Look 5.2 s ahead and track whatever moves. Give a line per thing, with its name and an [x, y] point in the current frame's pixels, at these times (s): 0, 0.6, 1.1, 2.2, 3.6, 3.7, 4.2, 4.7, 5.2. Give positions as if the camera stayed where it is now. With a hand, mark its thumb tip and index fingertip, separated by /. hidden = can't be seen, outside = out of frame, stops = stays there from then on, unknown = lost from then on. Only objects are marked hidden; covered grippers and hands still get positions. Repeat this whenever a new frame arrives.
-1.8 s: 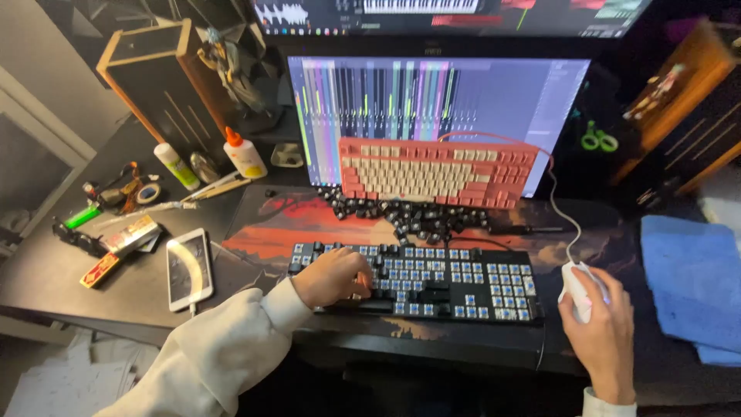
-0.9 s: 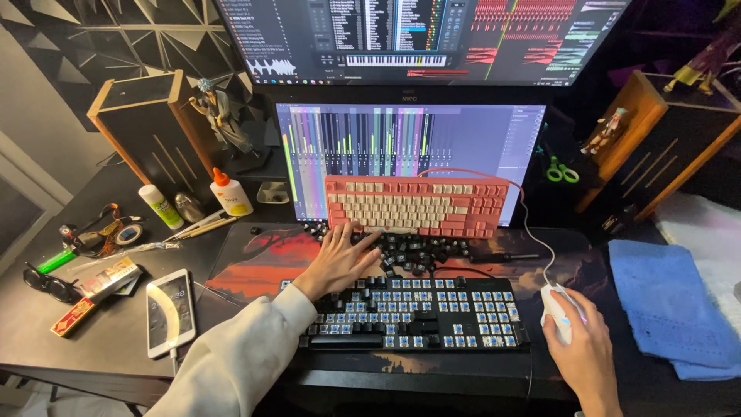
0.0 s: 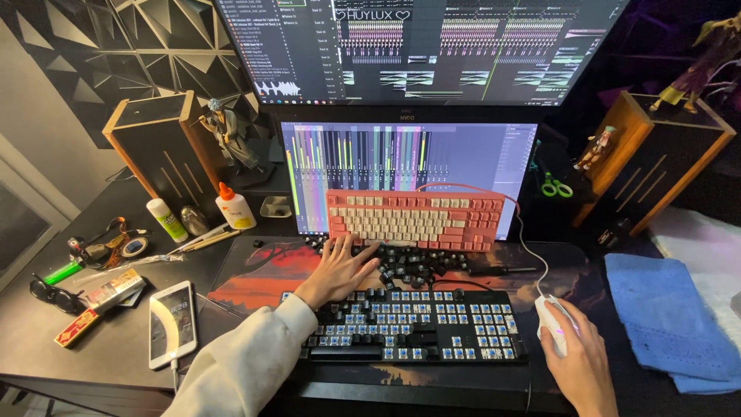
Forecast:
black keycap: hidden hidden hidden hidden [355, 272] [355, 273] [373, 291] [403, 311] [403, 310]
left hand: [375, 263]/[379, 239] [375, 264]/[379, 242] [375, 265]/[378, 241] [356, 275]/[360, 255] [350, 270]/[364, 264] [350, 271]/[365, 267] [369, 288]/[379, 281] [406, 309]/[409, 304] [402, 315]/[408, 303]

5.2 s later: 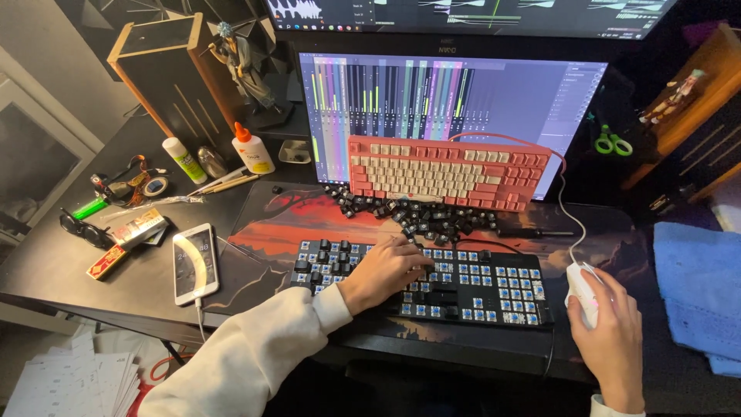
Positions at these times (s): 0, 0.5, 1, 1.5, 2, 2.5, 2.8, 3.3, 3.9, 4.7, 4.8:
black keycap: [426, 269] [425, 264] [426, 265] [324, 237] [303, 255] [304, 257] [304, 257] [305, 256] [305, 247] hidden hidden
left hand: [425, 274]/[432, 262] [425, 269]/[431, 253] [425, 270]/[431, 257] [322, 244]/[327, 234] [299, 259]/[302, 251] [291, 261]/[309, 259] [283, 271]/[304, 256] [286, 268]/[305, 254] [305, 254]/[303, 242] [398, 219]/[389, 188] [400, 217]/[390, 188]

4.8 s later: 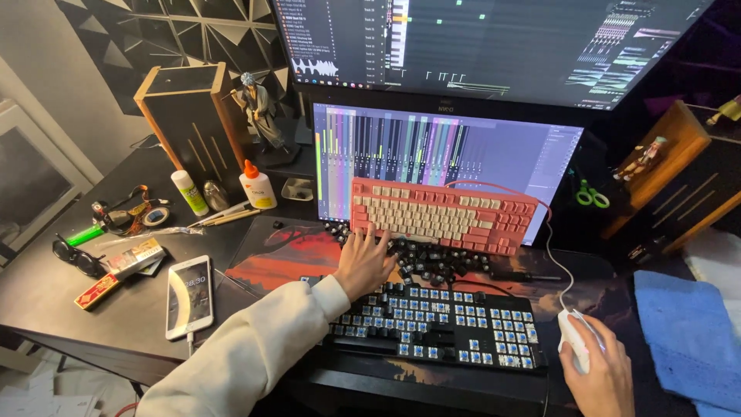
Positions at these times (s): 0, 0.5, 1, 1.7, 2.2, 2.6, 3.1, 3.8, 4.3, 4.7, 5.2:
white wired mouse: [574, 339] [569, 340] [573, 339] [579, 341] [588, 342] [590, 343] [590, 342] [575, 337] [574, 336] [574, 335] [586, 341]
right hand: [568, 350]/[569, 319] [564, 352]/[562, 320] [568, 349]/[574, 315] [571, 350]/[583, 317] [579, 350]/[585, 322] [580, 351]/[587, 324] [579, 350]/[586, 323] [567, 346]/[569, 317] [566, 345]/[569, 315] [566, 345]/[568, 315] [577, 351]/[582, 325]

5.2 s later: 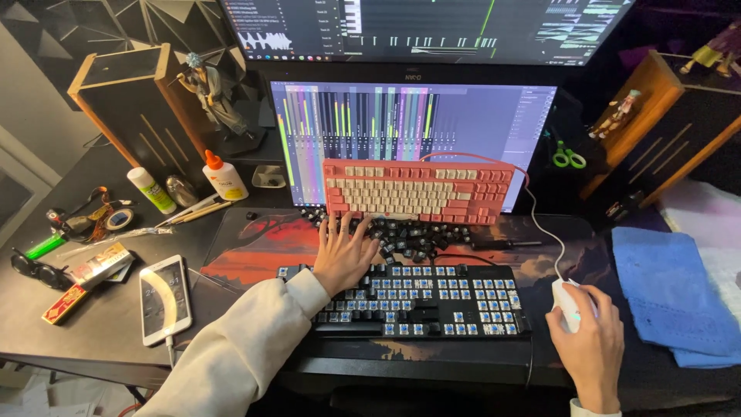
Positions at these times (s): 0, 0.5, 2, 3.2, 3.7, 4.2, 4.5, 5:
white wired mouse: [567, 303] [568, 305] [561, 307] [553, 301] [549, 306] [549, 305] [551, 304] [555, 302]
right hand: [560, 314]/[564, 288] [561, 315]/[567, 290] [556, 316]/[560, 287] [547, 311]/[547, 282] [545, 316]/[541, 287] [545, 314]/[542, 286] [546, 313]/[543, 285] [550, 309]/[550, 282]

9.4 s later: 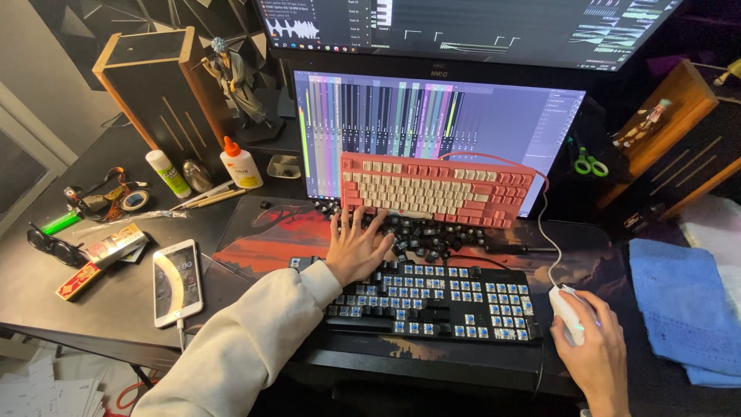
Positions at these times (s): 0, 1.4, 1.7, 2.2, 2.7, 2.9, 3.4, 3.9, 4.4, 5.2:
right hand: [560, 324]/[561, 295] [559, 323]/[563, 293] [560, 323]/[563, 292] [559, 322]/[566, 292] [559, 323]/[580, 302] [559, 322]/[577, 287] [558, 323]/[580, 301] [560, 322]/[571, 289] [561, 323]/[564, 295] [560, 323]/[563, 296]

